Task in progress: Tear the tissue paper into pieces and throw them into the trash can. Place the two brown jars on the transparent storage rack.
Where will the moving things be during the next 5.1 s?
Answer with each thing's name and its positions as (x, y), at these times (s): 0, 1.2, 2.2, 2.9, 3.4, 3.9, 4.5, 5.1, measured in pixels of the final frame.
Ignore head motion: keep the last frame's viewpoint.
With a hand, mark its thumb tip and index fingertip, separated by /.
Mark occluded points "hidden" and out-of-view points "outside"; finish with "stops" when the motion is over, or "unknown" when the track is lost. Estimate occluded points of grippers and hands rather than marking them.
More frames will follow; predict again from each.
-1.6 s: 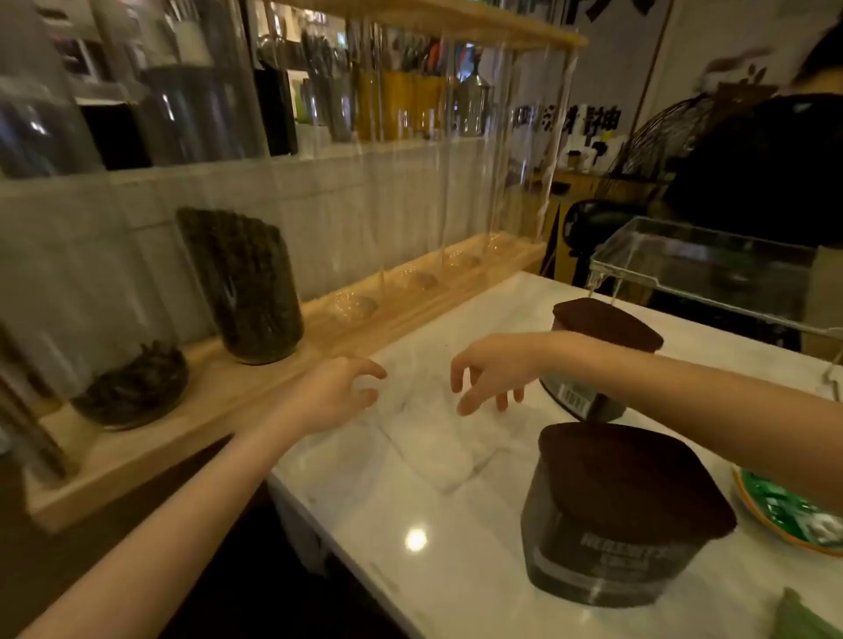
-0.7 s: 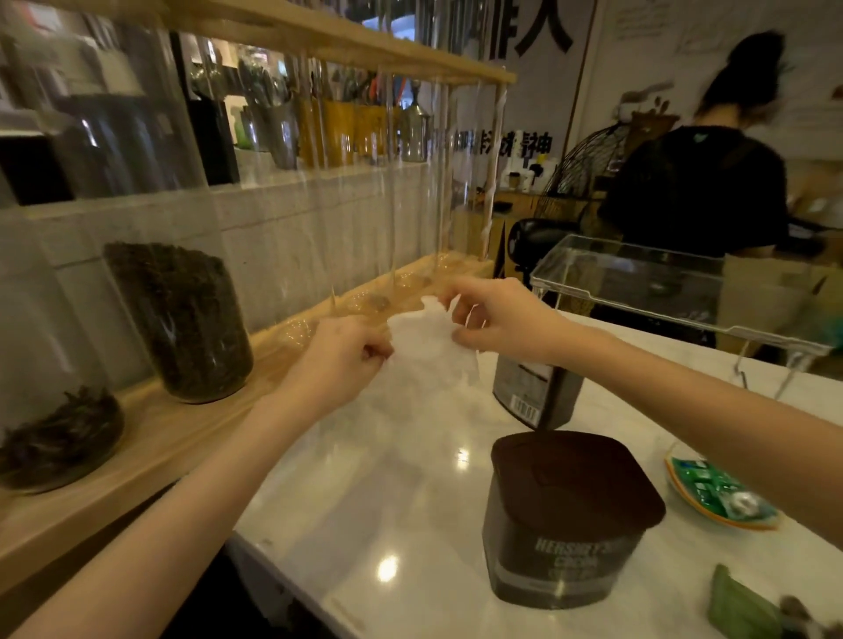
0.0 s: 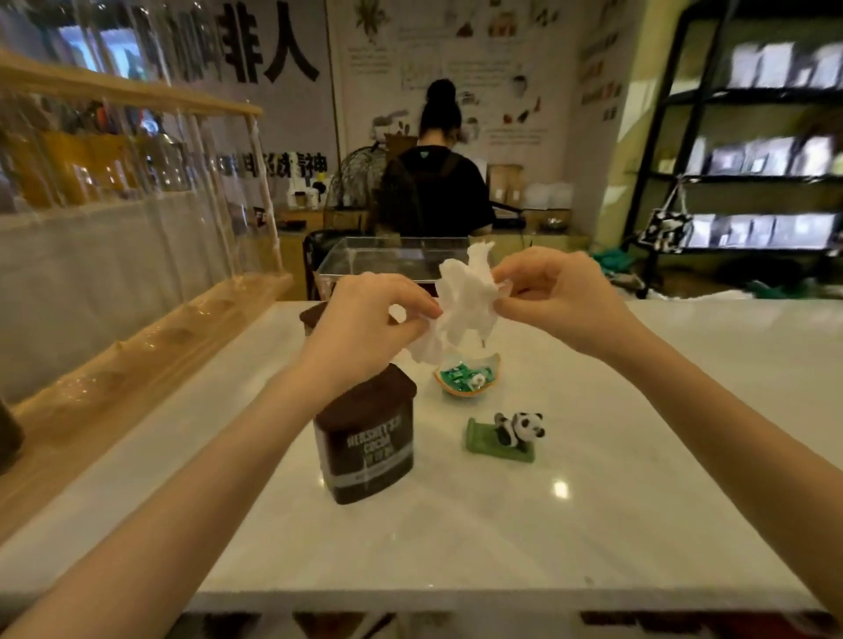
white tissue paper: (458, 303) outside outside outside hidden hidden hidden hidden
brown Hershey's cocoa jar: (366, 435) (366, 435) (366, 435) (366, 435) (366, 435) (371, 430) (360, 409) (337, 214)
left hand: (426, 317)/(443, 309) outside outside outside (471, 455)/(441, 412) (373, 488)/(326, 411) (352, 460)/(339, 396) (338, 234)/(314, 203)
right hand: (492, 303)/(481, 279) outside outside outside (538, 471)/(525, 456) (403, 451)/(390, 392) (390, 411)/(376, 372) (369, 211)/(369, 194)

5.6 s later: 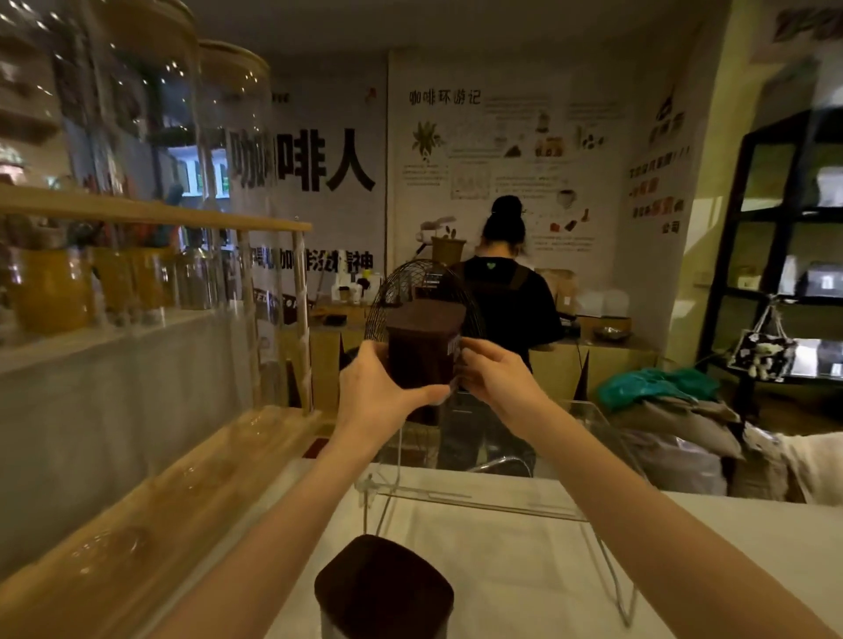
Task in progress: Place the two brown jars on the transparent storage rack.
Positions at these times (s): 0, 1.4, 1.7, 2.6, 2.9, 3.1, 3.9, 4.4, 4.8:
brown Hershey's cocoa jar: (423, 350) (413, 378) stops
brown Hershey's cocoa jar: (383, 599) (383, 599) (383, 599) (380, 633) outside (392, 622) (489, 399) (479, 400) (472, 392)
left hand: (450, 385)/(398, 346) (437, 406)/(390, 365) (404, 405)/(384, 344) outside/(340, 569) outside/(366, 568) outside/(378, 539) (488, 407)/(476, 347) (476, 402)/(467, 365) (467, 391)/(444, 362)
right hand: (463, 352)/(455, 339) (444, 404)/(442, 386) (473, 445)/(460, 402) outside/(405, 581) outside/(408, 592) outside/(411, 553) (498, 421)/(506, 364) (487, 415)/(498, 368) (486, 416)/(498, 396)

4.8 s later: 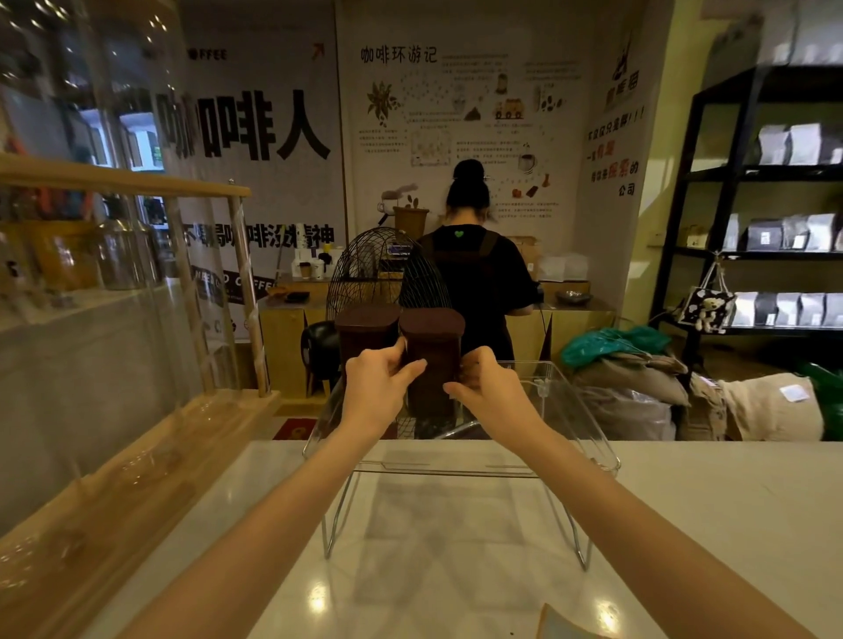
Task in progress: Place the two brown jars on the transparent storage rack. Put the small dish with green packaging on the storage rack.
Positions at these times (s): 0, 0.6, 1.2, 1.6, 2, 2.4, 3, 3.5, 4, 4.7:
small dish with green packets: (566, 628) (566, 628) (566, 628) (566, 628) outside outside (556, 407) (526, 361) (517, 376) (518, 374)
left hand: (423, 358)/(399, 330) (419, 349)/(397, 327) (448, 371)/(420, 336) (555, 618)/(528, 553) outside outside (558, 437)/(560, 441) (526, 365)/(525, 370) (515, 375)/(518, 389) (514, 373)/(499, 377)
right hand: (444, 382)/(457, 362) (449, 397)/(450, 355) (500, 494)/(484, 441) outside/(603, 614) outside/(614, 618) (644, 634)/(617, 624) (620, 384)/(601, 384) (562, 331)/(554, 329) (557, 350)/(544, 344) (559, 357)/(550, 354)

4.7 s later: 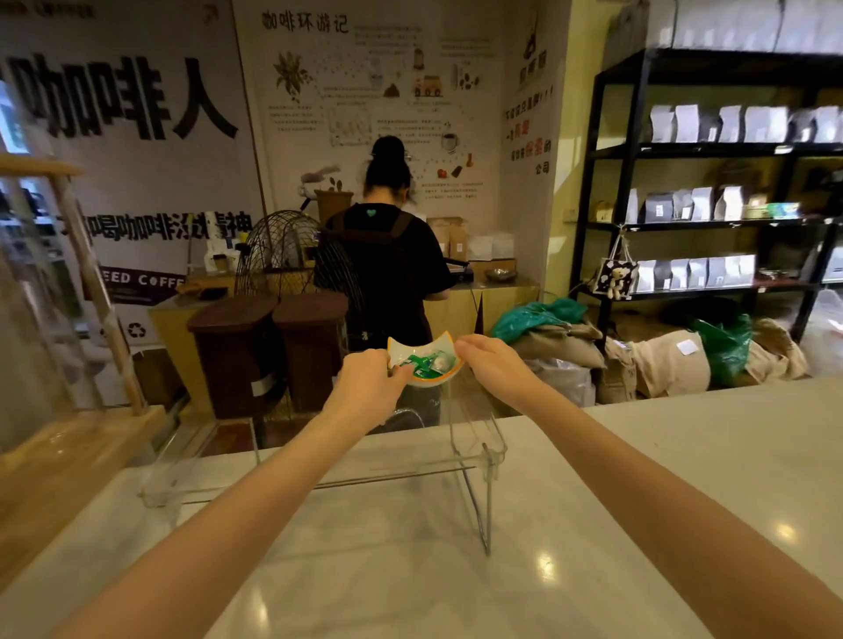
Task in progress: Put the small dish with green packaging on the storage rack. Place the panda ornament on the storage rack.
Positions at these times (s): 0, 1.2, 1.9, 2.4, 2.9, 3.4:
panda ornament on green base: outside outside outside (539, 612) (466, 382) (447, 389)
left hand: (407, 362)/(396, 367) outside outside outside/(495, 588) (434, 405)/(437, 384) (424, 413)/(420, 397)
right hand: (457, 340)/(451, 338) outside outside (571, 623)/(534, 539) (482, 375)/(472, 340) (461, 384)/(456, 351)

